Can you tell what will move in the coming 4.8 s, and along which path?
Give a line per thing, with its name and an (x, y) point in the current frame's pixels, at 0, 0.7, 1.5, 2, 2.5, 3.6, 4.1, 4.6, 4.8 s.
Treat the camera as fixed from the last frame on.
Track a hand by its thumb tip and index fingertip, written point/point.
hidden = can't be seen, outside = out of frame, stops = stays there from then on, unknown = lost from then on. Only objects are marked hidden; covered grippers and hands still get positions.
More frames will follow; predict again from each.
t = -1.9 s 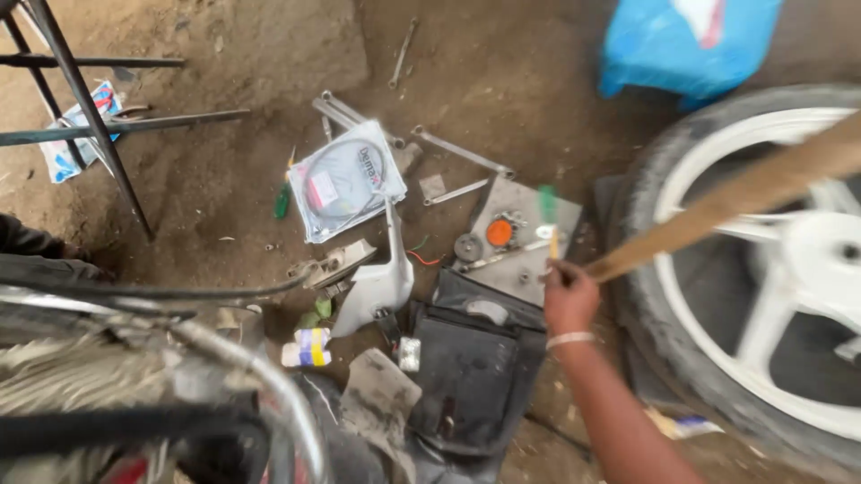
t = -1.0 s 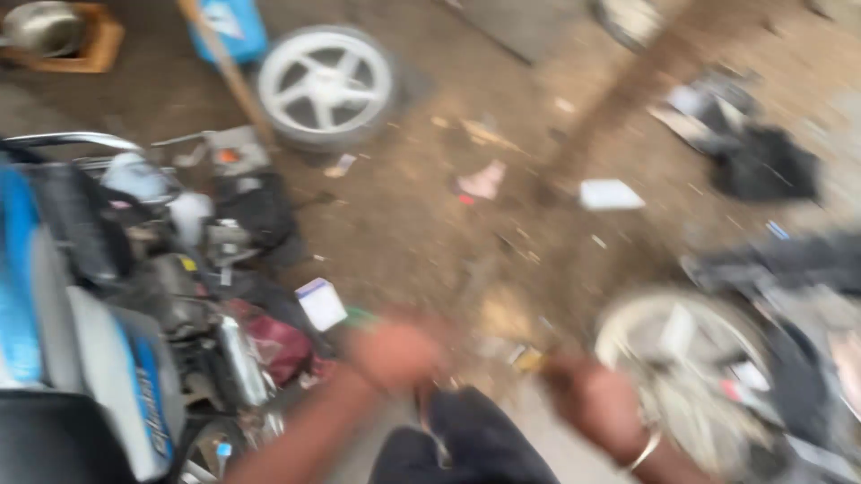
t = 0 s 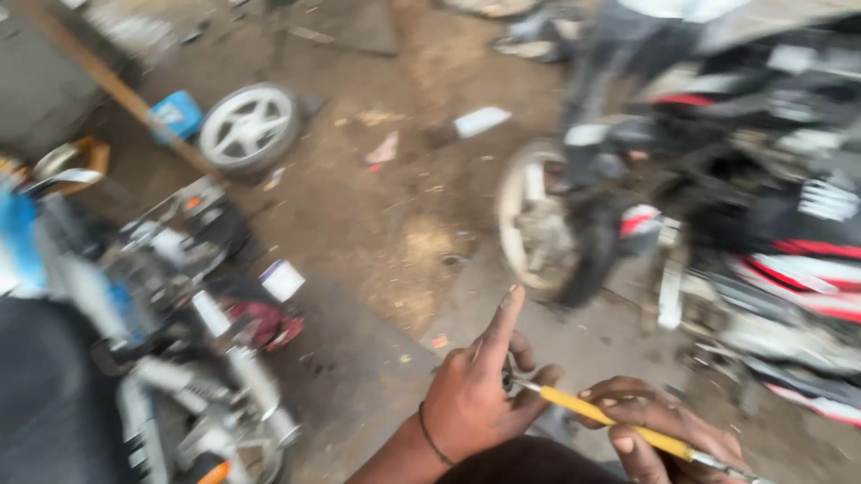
screwdriver with green handle and yellow shaft: (552, 395) outside outside outside outside outside outside outside outside
left hand: (561, 388)/(510, 283) outside outside outside outside (780, 271)/(767, 276) (779, 271)/(776, 274) (795, 265)/(781, 271) (795, 266)/(784, 269)
right hand: (613, 424)/(610, 410) outside outside outside outside outside outside outside outside

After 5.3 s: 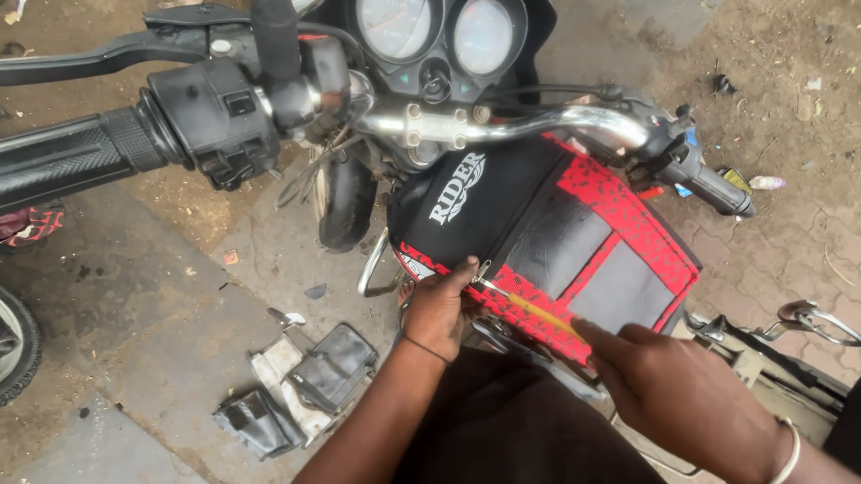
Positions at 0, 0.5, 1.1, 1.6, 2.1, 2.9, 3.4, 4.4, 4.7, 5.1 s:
screwdriver with green handle and yellow shaft: (570, 329) (576, 328) (578, 321) (589, 335) (582, 326) (585, 320) (574, 331) (582, 328) (581, 330) (576, 321)
left hand: (473, 261)/(481, 267) (481, 254)/(490, 261) (499, 267)/(487, 248) (474, 257)/(474, 253) (477, 253)/(482, 257) (479, 254)/(480, 254) (474, 254)/(477, 254) (475, 258)/(477, 262) (471, 262)/(475, 267) (471, 255)/(473, 262)
right hand: (603, 367)/(582, 328) (594, 366)/(576, 319) (612, 362)/(588, 314) (624, 380)/(608, 333) (617, 368)/(594, 318) (618, 355)/(590, 319) (603, 366)/(580, 332) (608, 354)/(578, 321) (598, 357)/(573, 328) (605, 357)/(575, 319)

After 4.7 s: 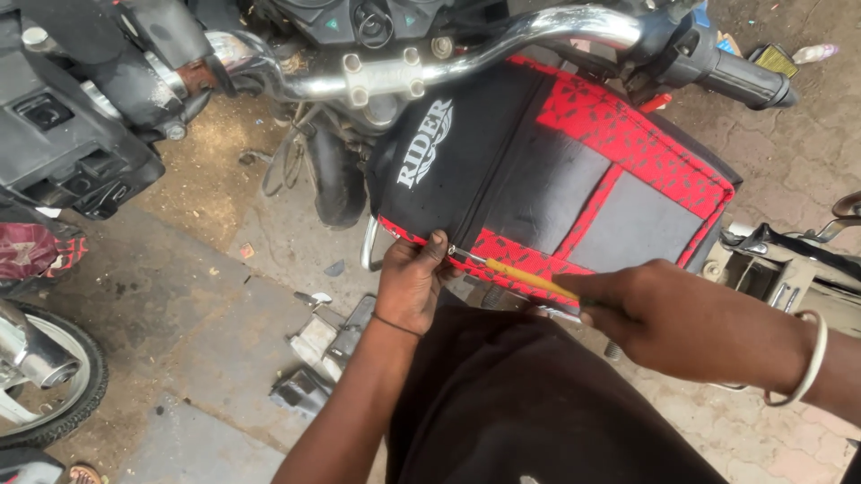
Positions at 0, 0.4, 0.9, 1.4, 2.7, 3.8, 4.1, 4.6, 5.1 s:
screwdriver with green handle and yellow shaft: (562, 292) (555, 282) (547, 283) (551, 282) (595, 270) (517, 202) (462, 198) (550, 248) (541, 198)
left hand: (439, 232)/(446, 236) (437, 224)/(443, 231) (435, 224)/(442, 230) (437, 219)/(444, 228) (445, 242)/(440, 240) (471, 261)/(458, 250) (472, 259)/(458, 245) (487, 248)/(476, 240) (490, 258)/(479, 283)
right hand: (581, 321)/(556, 288) (590, 319)/(555, 280) (617, 337)/(565, 281) (618, 333)/(573, 280) (636, 306)/(607, 260) (590, 175)/(580, 151) (607, 102)/(537, 148) (699, 191)/(629, 216) (671, 120)/(648, 158)

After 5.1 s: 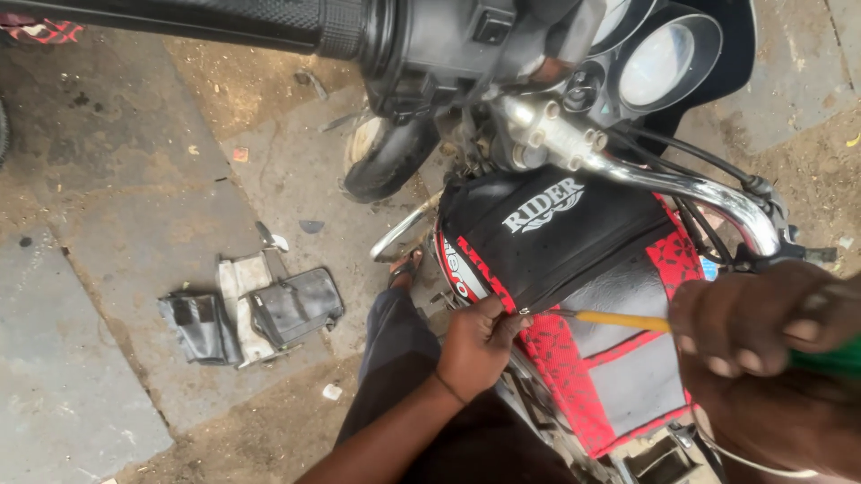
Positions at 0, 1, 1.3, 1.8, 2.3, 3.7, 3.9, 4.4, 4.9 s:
screwdriver with green handle and yellow shaft: (673, 325) (605, 285) (632, 287) (651, 281) (598, 245) (578, 259) (573, 258) (568, 260) (611, 244)
left hand: (525, 318)/(503, 332) (523, 310)/(474, 266) (530, 312)/(522, 289) (534, 315)/(530, 297) (528, 312)/(527, 296) (535, 312)/(527, 302) (536, 311)/(526, 301) (534, 310)/(525, 301) (521, 310)/(519, 310)
right hand: (841, 351)/(797, 361) (795, 288)/(676, 283) (848, 278)/(727, 289) (852, 269)/(740, 284) (801, 136)/(661, 215) (741, 216)/(637, 233) (724, 214)/(628, 228) (689, 218)/(616, 228) (796, 203)/(674, 231)

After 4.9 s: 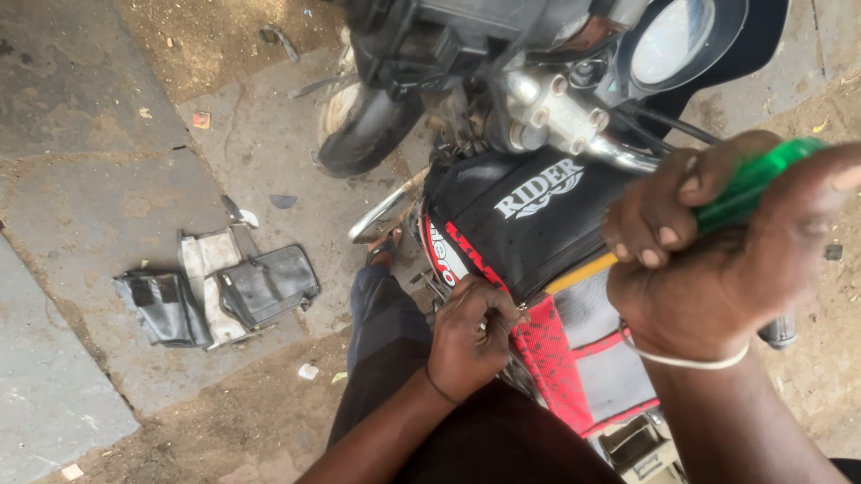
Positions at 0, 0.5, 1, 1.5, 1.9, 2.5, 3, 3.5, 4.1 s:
screwdriver with green handle and yellow shaft: (623, 253) (616, 267) (600, 277) (600, 243) (605, 237) (633, 216) (646, 268) (644, 279) (623, 299)
left hand: (509, 306)/(508, 308) (516, 309)/(503, 317) stops
right hand: (849, 226)/(696, 244) (775, 210)/(656, 232) (753, 227)/(644, 243) (737, 139)/(629, 192) (725, 125)/(620, 184) (785, 102)/(662, 163) outside/(703, 265) (836, 279)/(688, 258) (843, 379)/(683, 307)

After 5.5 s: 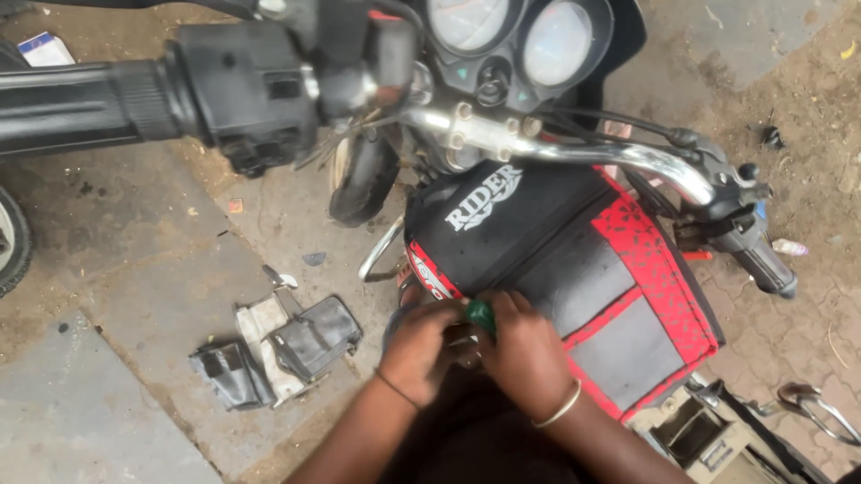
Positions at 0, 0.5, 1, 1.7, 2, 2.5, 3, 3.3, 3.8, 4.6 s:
screwdriver with green handle and yellow shaft: (495, 327) (511, 328) (528, 313) (524, 320) (522, 343) (527, 335) (524, 343) (522, 347) (525, 341) (508, 364)
left hand: (454, 309)/(467, 308) (467, 299)/(474, 309) (471, 301)/(472, 318) (473, 305)/(474, 320) (472, 318)/(473, 313) (475, 320)/(473, 310) (473, 319)/(474, 305) (471, 319)/(472, 305) (472, 318)/(470, 306) (466, 322)/(472, 338)
right hand: (473, 327)/(480, 302) (477, 328)/(488, 305) (494, 310)/(498, 295) (489, 316)/(498, 299) (488, 319)/(494, 312) (490, 319)/(503, 308) (490, 325)/(496, 315) (484, 328)/(487, 318) (495, 322)/(501, 315) (475, 354)/(486, 337)

